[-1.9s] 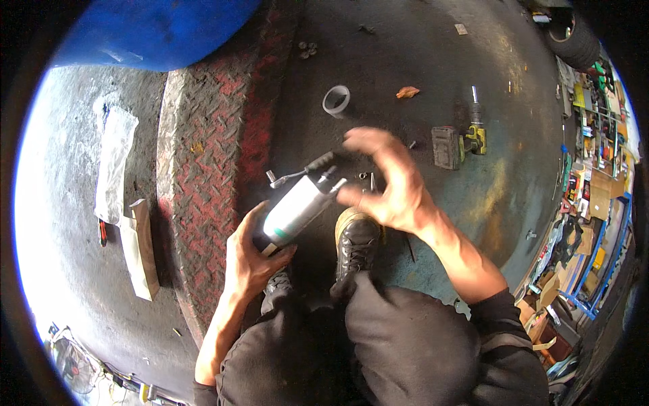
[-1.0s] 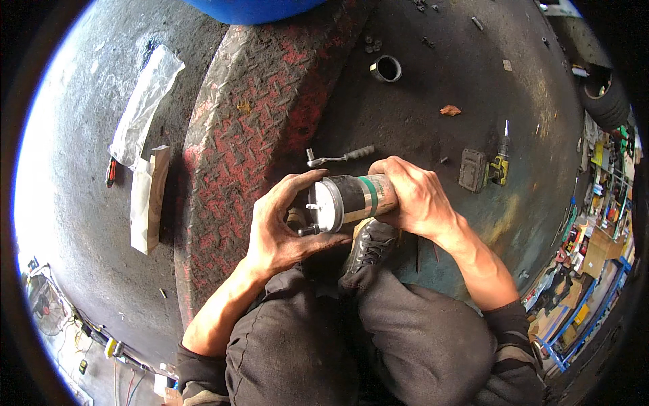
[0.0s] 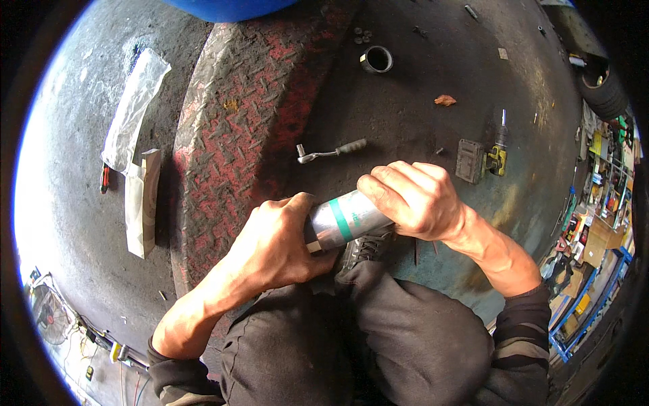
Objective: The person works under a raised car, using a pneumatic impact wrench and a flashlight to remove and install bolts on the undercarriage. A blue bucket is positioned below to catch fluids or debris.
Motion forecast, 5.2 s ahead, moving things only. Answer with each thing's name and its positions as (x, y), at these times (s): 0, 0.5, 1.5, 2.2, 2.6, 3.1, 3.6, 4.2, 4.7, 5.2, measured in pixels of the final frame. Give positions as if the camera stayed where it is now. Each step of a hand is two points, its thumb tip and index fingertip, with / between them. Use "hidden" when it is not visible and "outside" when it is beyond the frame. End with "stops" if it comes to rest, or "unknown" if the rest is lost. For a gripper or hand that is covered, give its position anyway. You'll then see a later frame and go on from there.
silver fuel filter with green stripe: (350, 216) (353, 223) (400, 155) (404, 123) (367, 176) (364, 177) (356, 189) (348, 195) (334, 203) (316, 187)
black rubber sleeve: (311, 233) (305, 240) (273, 206) (288, 173) (306, 171) (306, 181) (300, 191) (292, 196) (292, 207) (275, 195)
left hand: (325, 251)/(310, 218) (325, 268)/(313, 233) (307, 250)/(289, 171) (315, 188)/(291, 151) (315, 191)/(305, 139) (323, 214)/(311, 148) (285, 161)/(314, 150) (277, 165)/(317, 145) (288, 186)/(305, 160) (274, 232)/(266, 159)
right hand: (375, 199)/(369, 182) (382, 200)/(372, 186) (414, 165)/(425, 138) (404, 146)/(421, 129) (391, 189)/(397, 151) (397, 194)/(395, 151) (396, 188)/(387, 164) (388, 200)/(376, 171) (369, 222)/(356, 184) (350, 209)/(349, 172)

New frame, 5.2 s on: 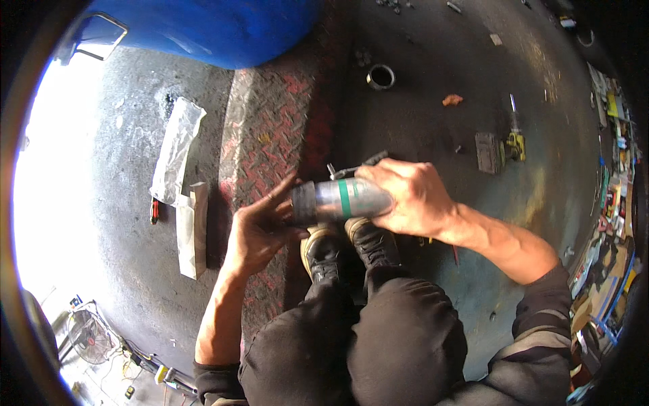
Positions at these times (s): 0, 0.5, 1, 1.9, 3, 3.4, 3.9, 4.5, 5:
silver fuel filter with green stripe: (345, 199) (360, 211) (364, 131) hidden (120, 304) stops
black rubber sleeve: (303, 203) (329, 215) (313, 126) hidden hidden hidden hidden hidden hidden
left hand: (306, 235)/(292, 174) (341, 245)/(317, 192) (287, 113)/(315, 102) (262, 73)/(283, 79) unknown
right hand: (371, 209)/(362, 174) (390, 220)/(372, 190) (367, 179)/(362, 154) (394, 145)/(409, 135) unknown

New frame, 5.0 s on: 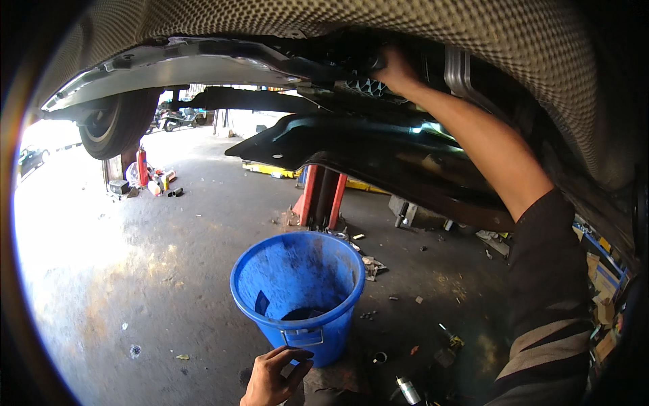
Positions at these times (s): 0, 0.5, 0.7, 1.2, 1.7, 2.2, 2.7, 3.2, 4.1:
right hand: (366, 74)/(373, 49) (365, 73)/(375, 52) (388, 88)/(401, 48) (415, 98)/(424, 72) (383, 87)/(394, 61) (386, 84)/(398, 58) (383, 84)/(396, 60) (427, 92)/(438, 73) (420, 88)/(425, 77)

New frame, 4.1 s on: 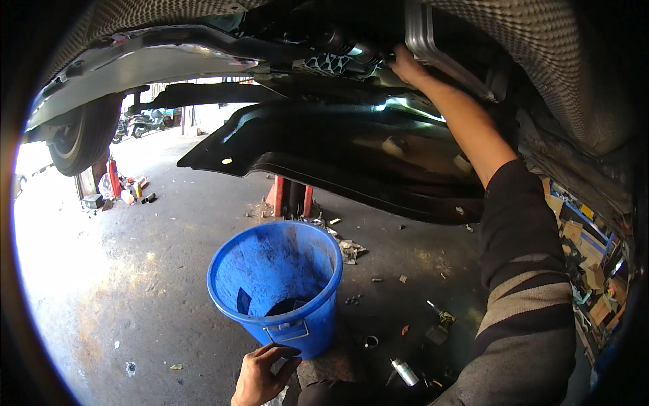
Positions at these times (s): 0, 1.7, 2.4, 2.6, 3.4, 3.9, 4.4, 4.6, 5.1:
black rubber sleeve: (280, 361) (283, 363) (283, 366) (281, 367) (277, 376) (271, 373) (268, 369) stops
left hand: (298, 362)/(297, 355) (301, 364)/(299, 357) (301, 366)/(300, 359) (299, 366)/(297, 359) (294, 370)/(294, 362) (288, 368)/(287, 359) (285, 366)/(283, 357) stops
right hand: (383, 63)/(388, 51) (371, 53)/(374, 33) (364, 37)/(374, 28) (373, 38)/(381, 26) (366, 42)/(376, 25) (362, 56)/(380, 37) (373, 57)/(380, 42) (377, 56)/(378, 41) (383, 63)/(381, 44)

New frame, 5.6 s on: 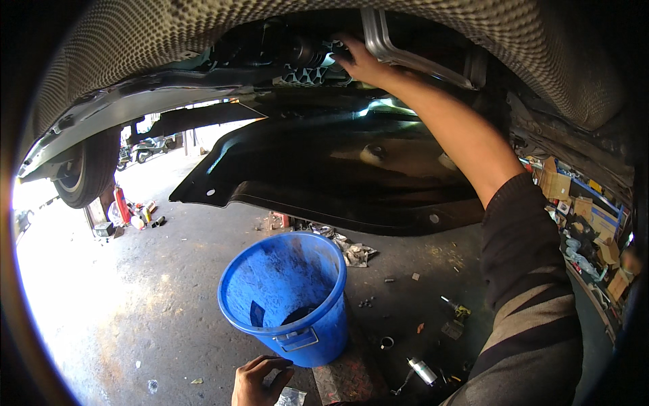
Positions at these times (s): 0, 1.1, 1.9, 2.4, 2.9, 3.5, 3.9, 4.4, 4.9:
black rubber sleeve: (273, 376) (277, 376) (278, 379) (275, 379) (276, 378) (258, 388) (261, 385) (280, 362) (304, 360)
left hand: (289, 371)/(288, 364) (293, 373)/(291, 365) (293, 378)/(292, 369) (292, 377)/(290, 369) (290, 379)/(288, 372) (275, 387)/(272, 379) (278, 384)/(275, 375) (296, 365)/(291, 355) (322, 362)/(321, 351)
right hand: (331, 59)/(330, 41) (329, 50)/(329, 36) (317, 56)/(320, 59) (319, 54)/(322, 56) (338, 65)/(344, 64) (322, 51)/(325, 53) (322, 51)/(325, 56) (329, 52)/(331, 59) unknown

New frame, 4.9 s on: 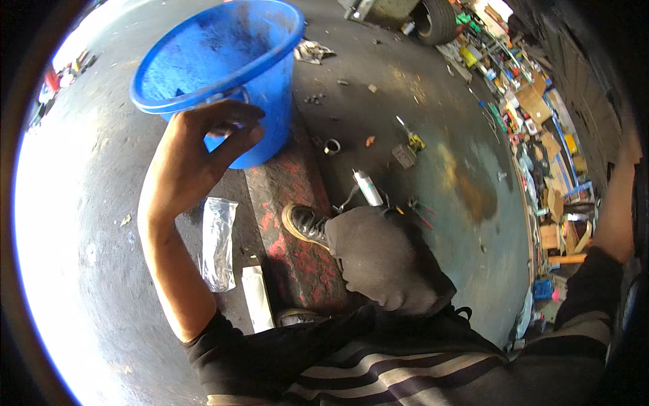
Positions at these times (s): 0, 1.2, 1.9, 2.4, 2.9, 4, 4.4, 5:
black rubber sleeve: (227, 129) (248, 275) (315, 132) (275, 116) (285, 121) (230, 180) stops
ratchet wrench with black handle: (351, 196) (351, 196) (354, 134) (375, 80) (402, 97) hidden hidden hidden
left hand: (255, 130)/(255, 115) (259, 276)/(252, 274) (346, 125)/(339, 140) (320, 111)/(300, 118) (335, 109)/(327, 122) (243, 175)/(240, 174) stops

